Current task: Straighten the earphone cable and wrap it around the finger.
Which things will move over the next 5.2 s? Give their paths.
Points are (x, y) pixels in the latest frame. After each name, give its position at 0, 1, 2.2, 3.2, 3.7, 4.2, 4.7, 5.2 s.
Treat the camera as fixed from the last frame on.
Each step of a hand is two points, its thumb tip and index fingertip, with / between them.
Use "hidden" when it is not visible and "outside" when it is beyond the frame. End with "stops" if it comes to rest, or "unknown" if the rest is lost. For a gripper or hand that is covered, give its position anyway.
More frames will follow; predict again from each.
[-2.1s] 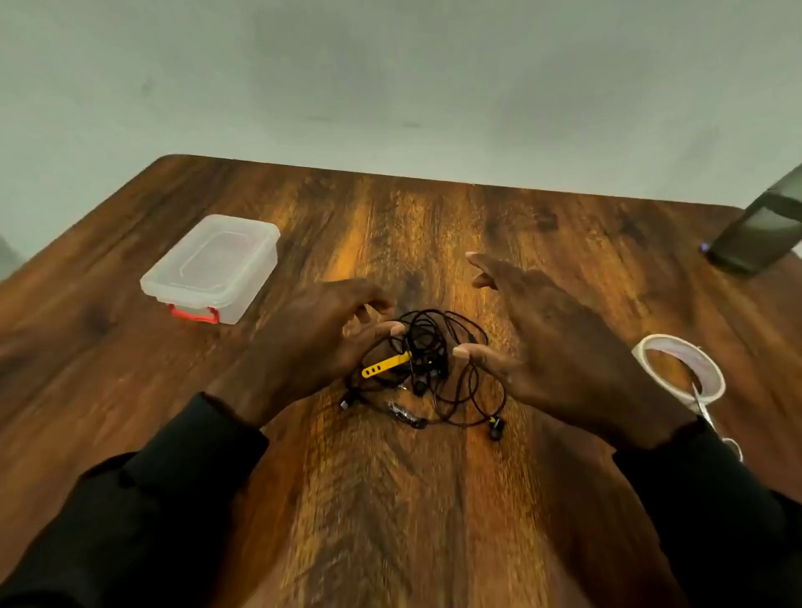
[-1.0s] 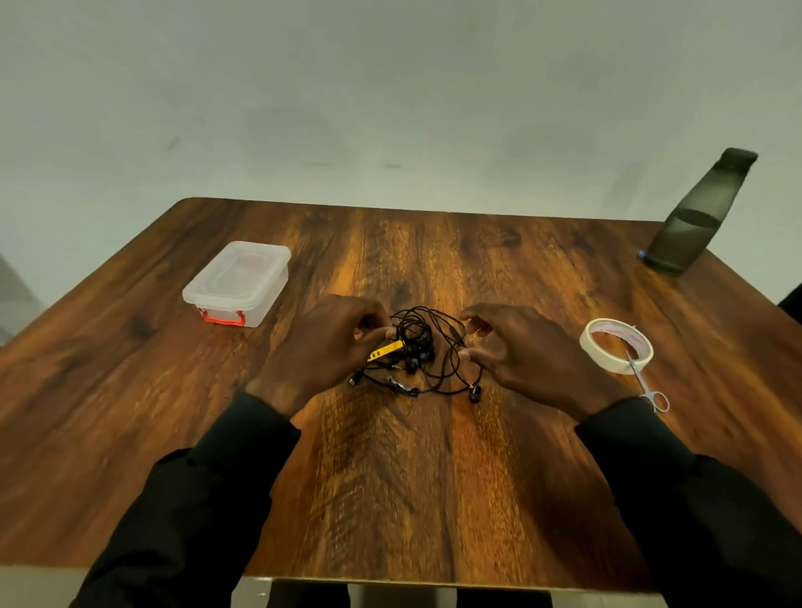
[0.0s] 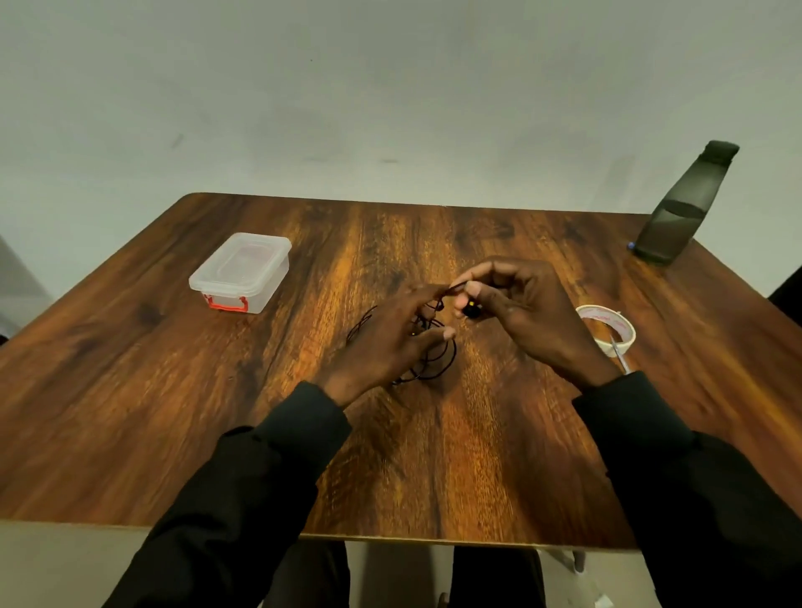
black earphones with yellow tag: (436, 328) (404, 297) (435, 302) (429, 285) (424, 294) (411, 297) (414, 277) (441, 274)
black earphones with silver remote: (416, 356) (384, 364) (416, 382) stops
left hand: (450, 330)/(456, 293) (400, 178)/(417, 161) (372, 193)/(383, 205) (384, 215)/(389, 212) (381, 201)/(393, 216) (404, 190)/(405, 181) (385, 182)/(325, 157) (376, 156)/(403, 175)
right hand: (472, 284)/(458, 285) (404, 308)/(402, 286) (426, 270)/(422, 263) (445, 240)/(438, 241) (468, 201)/(453, 209) (429, 260)/(423, 267) (441, 204)/(436, 202) (436, 221)/(432, 224)

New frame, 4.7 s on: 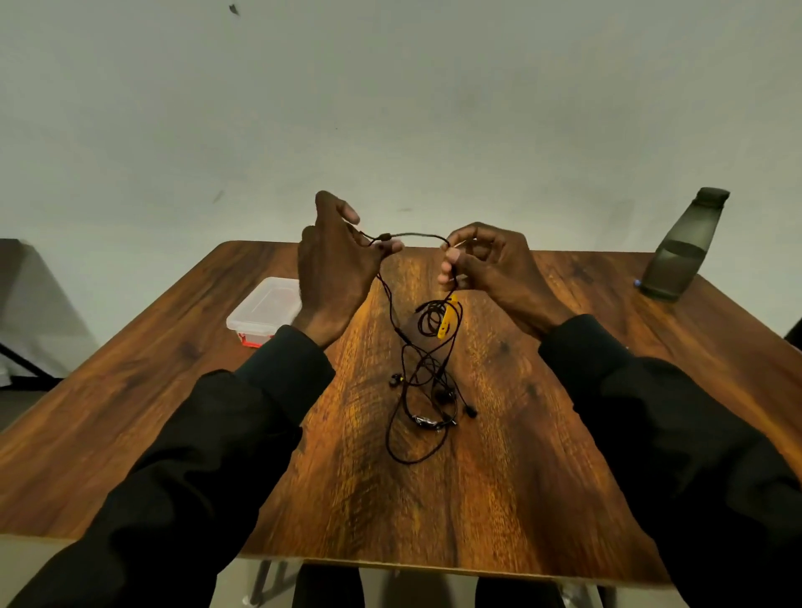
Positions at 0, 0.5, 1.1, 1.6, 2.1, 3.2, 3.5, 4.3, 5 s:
black earphones with yellow tag: (429, 316) (453, 313) (430, 319) (436, 324) (429, 332) (425, 336) (392, 313) (406, 346) (390, 316)
left hand: (402, 236)/(351, 217) (394, 216)/(418, 231) (336, 210)/(357, 213) (445, 295)/(446, 277) (405, 260)/(422, 266) (428, 267)/(423, 282) (345, 197)/(358, 214) (406, 236)/(411, 256) (328, 194)/(342, 224)
right hand: (450, 254)/(446, 251) (447, 267)/(443, 270) (460, 320)/(457, 313) (450, 295)/(443, 292) (442, 308)/(446, 301) (443, 280)/(442, 287) (469, 318)/(469, 330) (454, 291)/(456, 296) (468, 312)/(458, 295)

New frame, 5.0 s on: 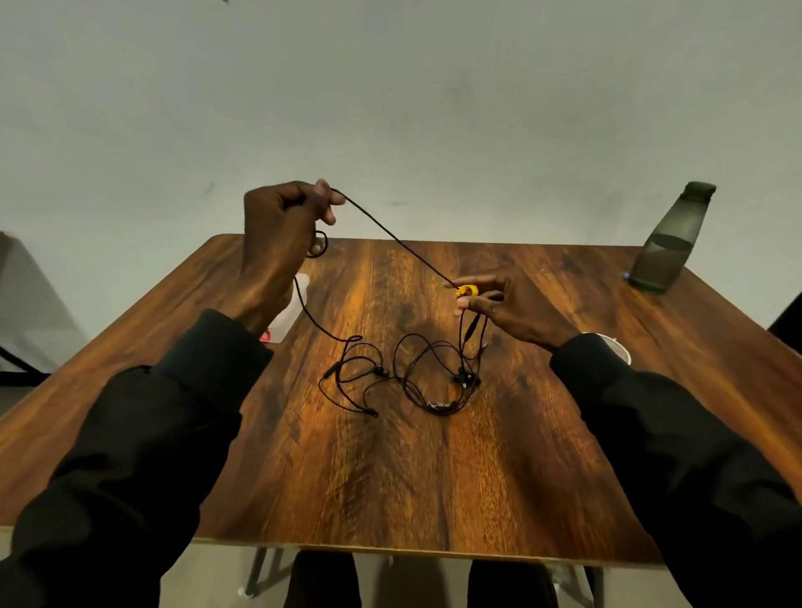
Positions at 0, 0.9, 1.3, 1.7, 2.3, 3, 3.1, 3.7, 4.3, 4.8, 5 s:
black earphones with yellow tag: (382, 307) (385, 348) (354, 329) (378, 333) (381, 361) (378, 354) (381, 351) (386, 325) (397, 340) (392, 323) (380, 317)
left hand: (320, 185)/(335, 215) (413, 278)/(412, 296) (323, 199)/(339, 210) (385, 247)/(387, 258) (410, 332)/(412, 334) (384, 307)/(404, 319) (393, 312)/(412, 318) (376, 263)/(393, 254) (394, 307)/(418, 320) (388, 284)/(410, 295) (372, 274)/(389, 286)
right hand: (460, 303)/(450, 287) (439, 303)/(437, 303) (462, 322)/(456, 327) (416, 305)/(411, 296) (432, 282)/(404, 285) (415, 288)/(414, 282) (418, 283)/(419, 276) (398, 341)/(387, 319) (421, 293)/(416, 286) (426, 278)/(422, 278) (423, 286)/(410, 295)

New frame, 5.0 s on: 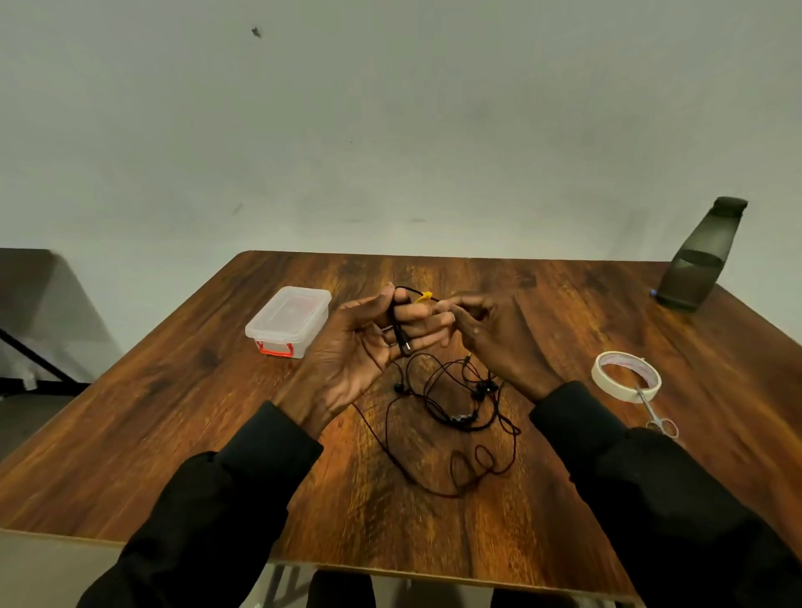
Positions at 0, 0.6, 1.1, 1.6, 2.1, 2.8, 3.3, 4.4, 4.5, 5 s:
black earphones with yellow tag: (403, 336) (393, 324) (411, 339) (392, 308) (385, 303) (418, 327) (387, 308) (372, 269) (366, 270) (382, 304)
left hand: (396, 294)/(413, 307) (396, 288)/(404, 278) (402, 314)/(434, 324) (386, 273)/(411, 270) (378, 257)/(397, 258) (414, 297)/(431, 310) (389, 267)/(401, 263) (348, 222)/(374, 220) (341, 223)/(366, 221) (376, 266)/(397, 274)
right hand: (445, 306)/(432, 314) (400, 357)/(409, 371) (432, 286)/(438, 280) (424, 319)/(413, 330) (399, 393)/(400, 405) (453, 282)/(444, 288) (403, 369)/(396, 383) (446, 328)/(420, 344) (432, 355)/(408, 367) (449, 336)/(437, 351)

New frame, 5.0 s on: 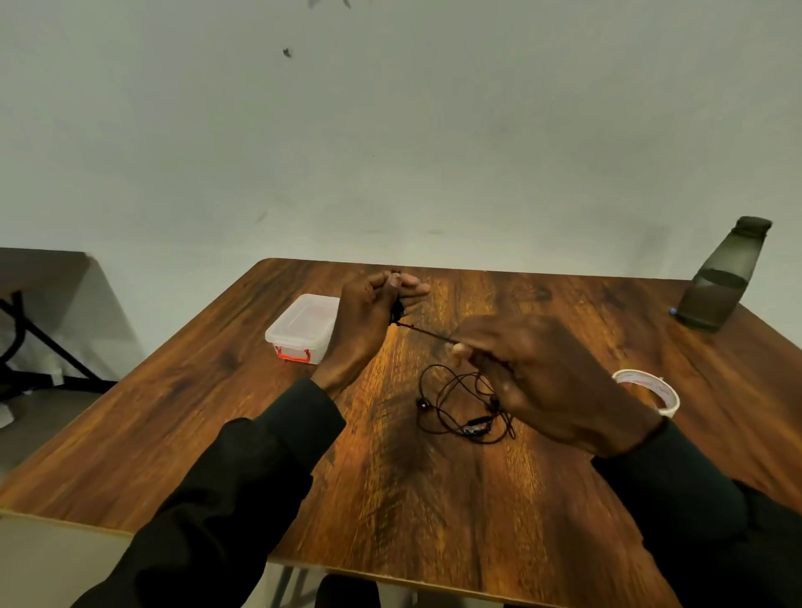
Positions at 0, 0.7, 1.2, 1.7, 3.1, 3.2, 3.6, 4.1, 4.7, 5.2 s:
black earphones with yellow tag: (400, 313) (436, 319) (418, 320) (434, 338) (445, 333) (447, 328) (418, 309) (433, 334) (440, 357) (439, 348)
left hand: (395, 277)/(414, 285) (428, 295)/(441, 307) (422, 307)/(430, 288) (433, 308)/(456, 336) (433, 308)/(449, 337) (431, 304)/(444, 329) (416, 285)/(440, 278) (429, 310)/(450, 338) (445, 358)/(467, 356) (437, 337)/(452, 349)
right hand: (465, 347)/(453, 361) (474, 295)/(465, 320) (421, 377)/(412, 370) (451, 303)/(449, 303) (465, 297)/(457, 291) (467, 299)/(454, 298) (433, 357)/(416, 353) (453, 321)/(442, 318) (459, 334)/(439, 322) (455, 320)/(442, 320)

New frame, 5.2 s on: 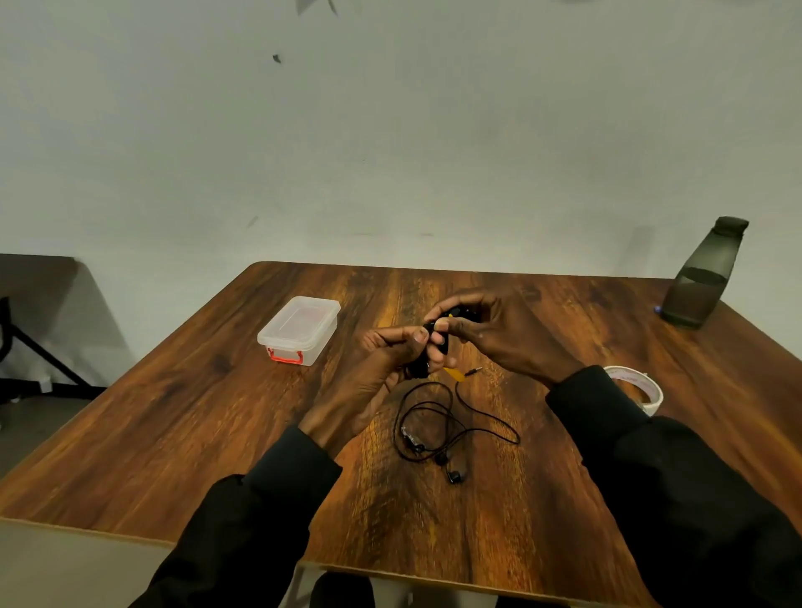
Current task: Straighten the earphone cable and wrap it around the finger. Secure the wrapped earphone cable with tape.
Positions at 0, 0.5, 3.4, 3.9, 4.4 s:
black earphones with yellow tag: (427, 347) (421, 350) hidden (424, 385) (432, 387)
roll of white masking tape: (632, 390) (632, 390) (604, 378) (570, 382) (572, 401)
right hand: (443, 319)/(430, 319) (434, 329)/(423, 328) (593, 380)/(599, 365) (578, 366)/(569, 355) (574, 370)/(553, 372)

